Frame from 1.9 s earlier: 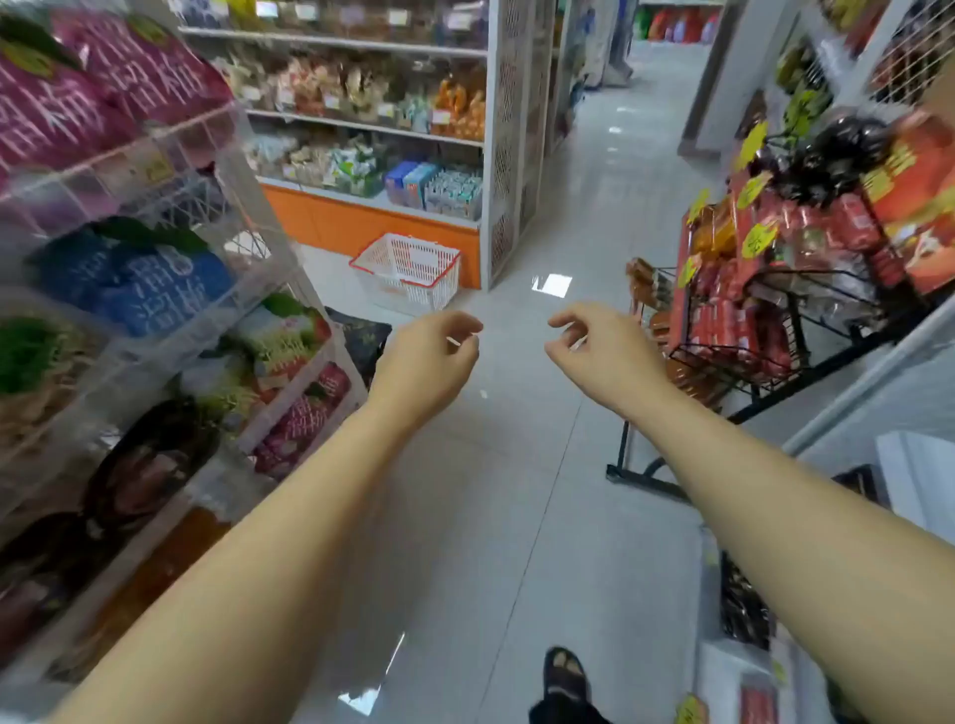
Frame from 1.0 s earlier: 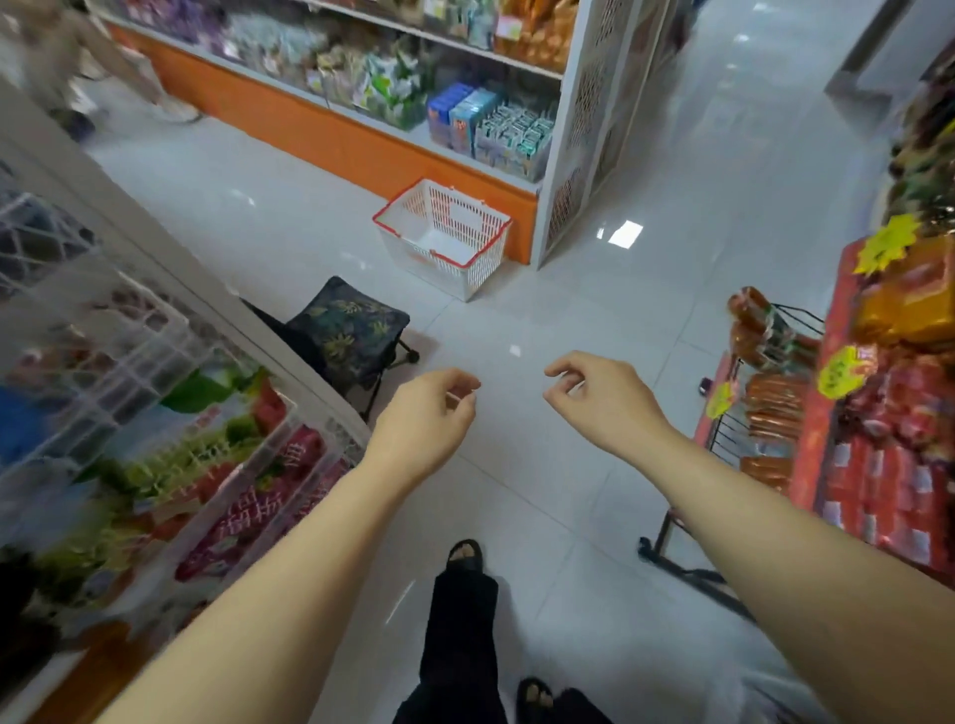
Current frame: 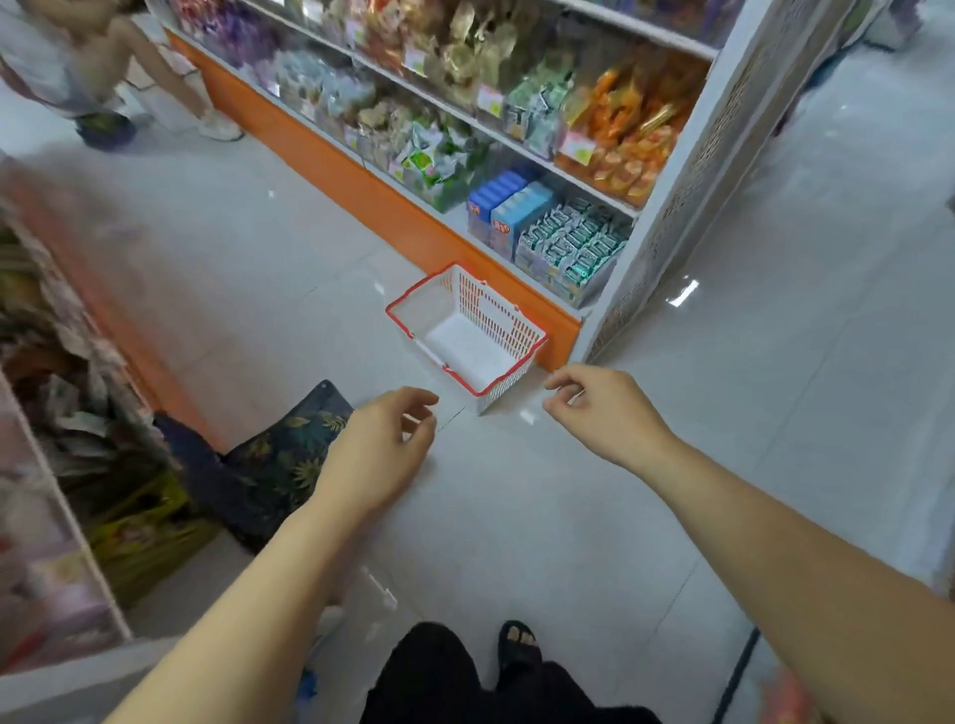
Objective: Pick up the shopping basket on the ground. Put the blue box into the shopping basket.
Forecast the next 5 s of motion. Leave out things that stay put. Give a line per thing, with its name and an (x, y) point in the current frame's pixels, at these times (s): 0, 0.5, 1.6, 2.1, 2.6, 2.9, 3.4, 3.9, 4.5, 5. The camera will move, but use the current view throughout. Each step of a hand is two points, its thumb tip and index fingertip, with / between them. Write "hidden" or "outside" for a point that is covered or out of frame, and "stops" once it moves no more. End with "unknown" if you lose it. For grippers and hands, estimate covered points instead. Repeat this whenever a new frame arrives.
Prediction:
blue biscuit box: (479, 212) (479, 212) (479, 212) (479, 212) (479, 212) (479, 212) (479, 212) (479, 212) (479, 212) (473, 194)
left hand: (428, 412)/(438, 395) (376, 267)/(388, 261) (431, 106)/(440, 109) (439, 131)/(449, 134) (470, 211)/(479, 210) (469, 227)/(484, 212) (474, 236)/(486, 220) (452, 234)/(462, 226) (465, 211)/(469, 188) (462, 194)/(465, 166)
right hand: (551, 396)/(544, 387) (473, 261)/(472, 256) (482, 118)/(483, 118) (472, 149)/(475, 153) (497, 216)/(499, 213) (494, 224)/(504, 213) (500, 229)/(503, 210) (477, 241)/(483, 220) (483, 211)/(496, 194) (478, 191)/(488, 178)

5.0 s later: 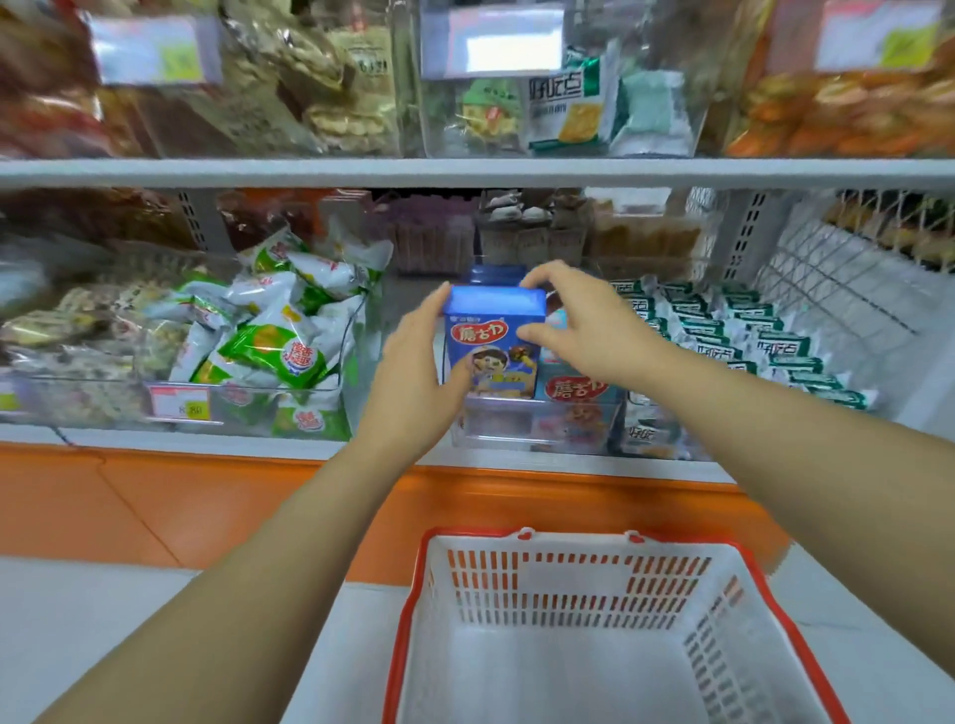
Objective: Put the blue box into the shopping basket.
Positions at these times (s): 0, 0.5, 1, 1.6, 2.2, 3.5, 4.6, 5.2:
blue biscuit box: (494, 343) (538, 449) (568, 482) (622, 525) (639, 591) (603, 484) (471, 302) (481, 347)
left hand: (474, 355)/(444, 282) (487, 490)/(484, 432) (512, 502)/(513, 421) (533, 567)/(511, 420) (647, 615)/(643, 465) (512, 467)/(497, 392) (456, 301)/(473, 235) (473, 340)/(495, 290)
right hand: (516, 327)/(521, 287) (587, 470)/(599, 395) (623, 545)/(593, 400) (693, 581)/(704, 508) (681, 620)/(650, 520) (697, 484)/(674, 465) (554, 367)/(546, 327) (555, 370)/(548, 344)

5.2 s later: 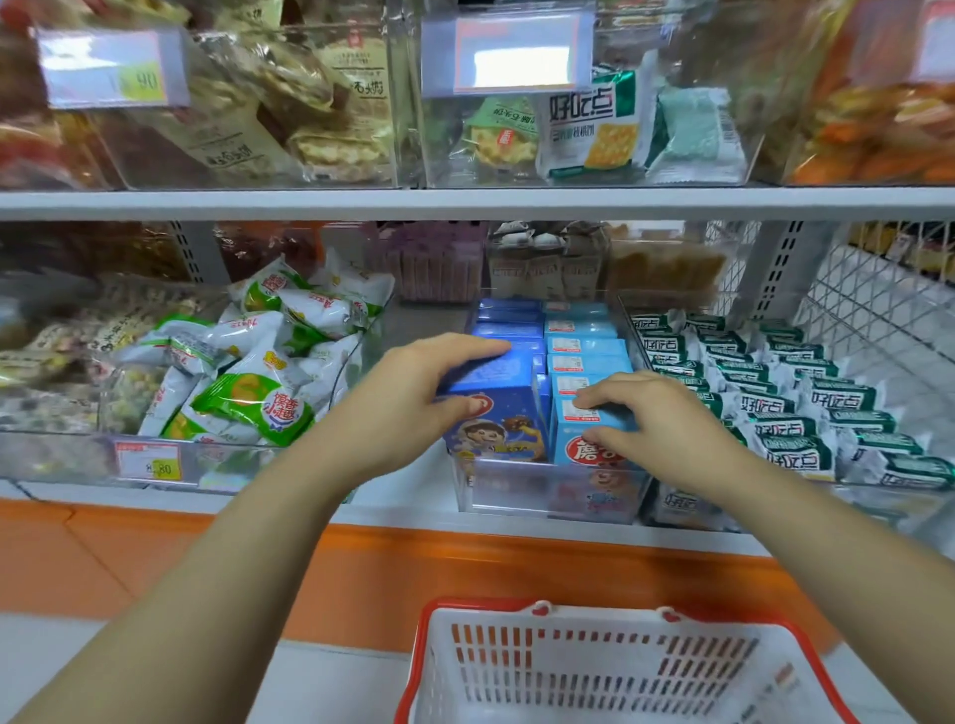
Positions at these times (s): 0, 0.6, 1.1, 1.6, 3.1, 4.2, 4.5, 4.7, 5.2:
blue biscuit box: (494, 411) (494, 444) stops
blue biscuit box: (502, 396) (502, 396) (501, 384) (526, 323) (483, 554) (496, 497) (468, 480) (485, 480) (512, 347)
left hand: (483, 399)/(510, 340) (506, 450)/(512, 397) (491, 453)/(507, 405) (469, 404)/(436, 354) (412, 504)/(439, 516) (413, 489)/(403, 457) (404, 464)/(397, 418) (446, 471)/(423, 385) (431, 417)/(413, 355)
right hand: (580, 429)/(571, 397) (521, 375)/(511, 356) (504, 395)/(512, 372) (548, 317)/(543, 263) (579, 632)/(520, 564) (609, 486)/(583, 472) (577, 534)/(585, 481) (548, 485)/(563, 321) (541, 355)/(531, 288)

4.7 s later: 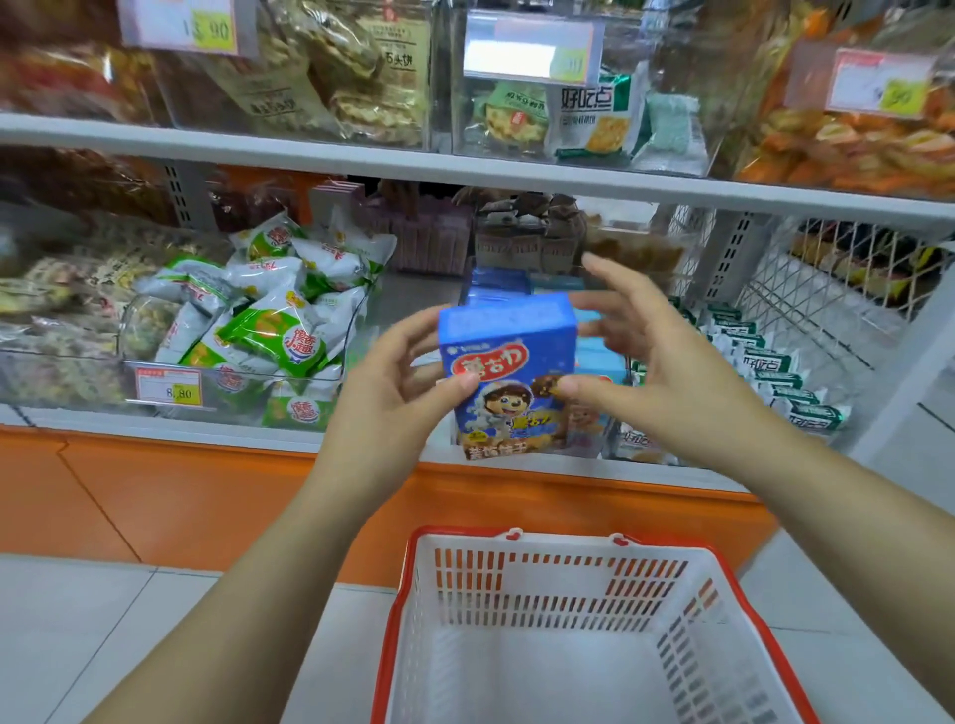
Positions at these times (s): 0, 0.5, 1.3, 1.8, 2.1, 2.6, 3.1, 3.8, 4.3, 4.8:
blue biscuit box: (507, 376) (522, 288) (496, 305) (500, 333) stops
blue biscuit box: (493, 326) (493, 326) (493, 326) (493, 326) (496, 325) (510, 295) (562, 356) (541, 442) (555, 445) (550, 448)
left hand: (472, 376)/(457, 308) (447, 348)/(432, 297) (462, 335)/(449, 281) (492, 366)/(486, 331) (484, 359)/(484, 335) (482, 360)/(482, 331) (525, 389)/(500, 317) (522, 478)/(530, 420) (533, 473)/(541, 399) (488, 483)/(495, 435)
right hand: (553, 382)/(574, 259) (542, 299)/(539, 243) (513, 300)/(504, 271) (510, 325)/(504, 326) (508, 328)/(509, 312) (525, 281)/(522, 260) (609, 362)/(600, 315) (587, 480)/(594, 404) (591, 481)/(589, 402) (616, 472)/(615, 422)

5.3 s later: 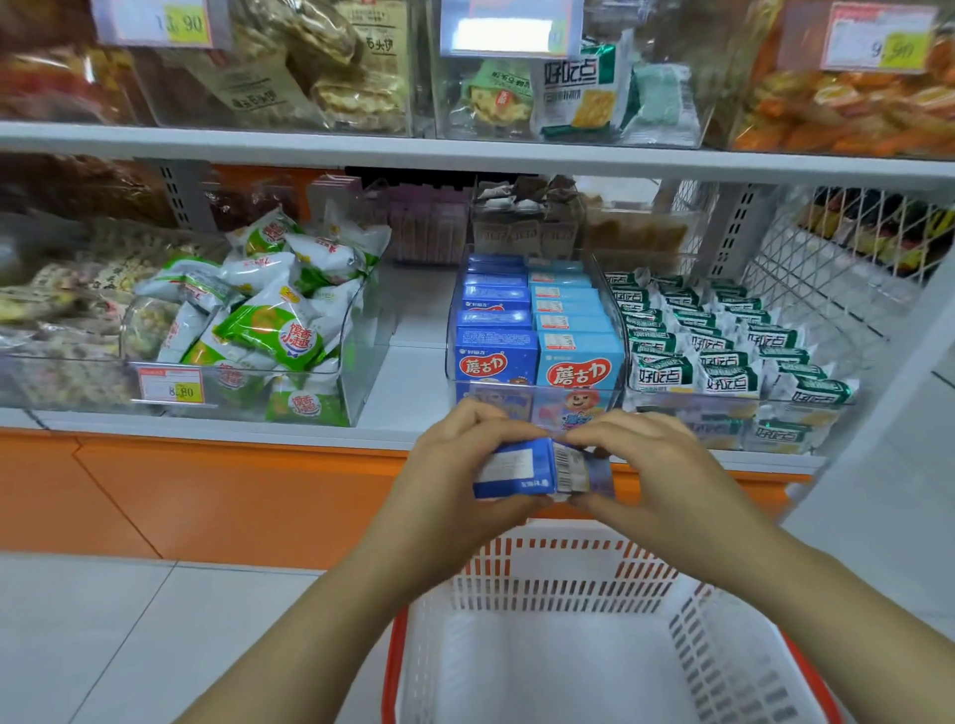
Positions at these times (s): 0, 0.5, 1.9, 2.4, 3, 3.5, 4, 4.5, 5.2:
blue biscuit box: (542, 470) (568, 445) (517, 421) (523, 420) (535, 254) (513, 254) (496, 279) (491, 304) (491, 304)
blue biscuit box: (495, 297) (495, 297) (495, 297) (495, 297) (495, 297) (495, 297) (495, 297) (495, 297) (497, 265)
left hand: (553, 497)/(561, 430) (520, 467)/(511, 434) (477, 434)/(497, 410) (481, 411)/(499, 393) (442, 299)/(457, 286) (462, 316)/(456, 278) (467, 328)/(468, 321) (474, 326)/(484, 303) (479, 326)/(484, 307)
right hand: (560, 498)/(545, 443) (601, 482)/(592, 423) (600, 416)/(571, 364) (591, 400)/(546, 316) (564, 260)/(571, 209) (525, 241)/(537, 187) (487, 275)/(481, 239) (499, 287)/(491, 283) (502, 247)/(496, 222)

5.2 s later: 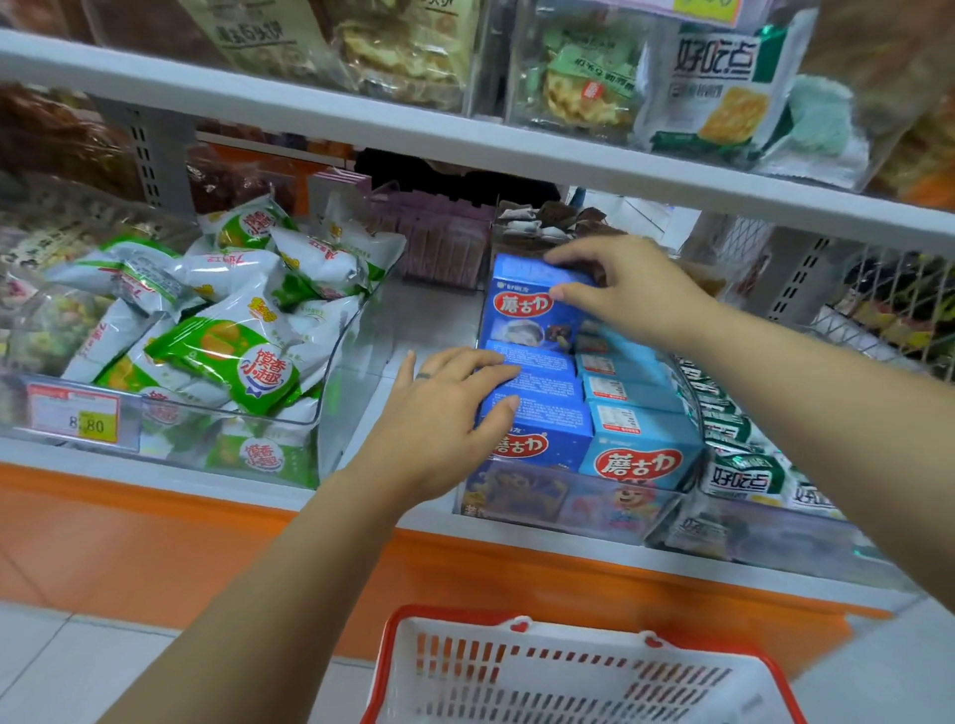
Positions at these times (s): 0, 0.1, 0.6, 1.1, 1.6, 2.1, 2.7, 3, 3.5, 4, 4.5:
blue biscuit box: (533, 303) (550, 286) (692, 402) (706, 660) (655, 586) (603, 581) (643, 590) (702, 595) (634, 546) (622, 533) (658, 338)
left hand: (514, 387)/(518, 358) (513, 389)/(517, 358) (606, 437)/(549, 308) outside/(656, 577) (597, 616)/(570, 529) (527, 524)/(549, 565) (622, 588)/(565, 554) (707, 714)/(645, 557) (547, 546)/(599, 547) (531, 530)/(553, 486) (509, 372)/(484, 296)
right hand: (552, 286)/(546, 252) (572, 271)/(564, 226) (755, 409)/(750, 296) (770, 716)/(788, 583) (812, 559)/(772, 411) (692, 681)/(671, 551) (772, 643)/(695, 528) (763, 581)/(698, 491) (726, 610)/(749, 427) (777, 552)/(747, 409) (711, 379)/(722, 297)

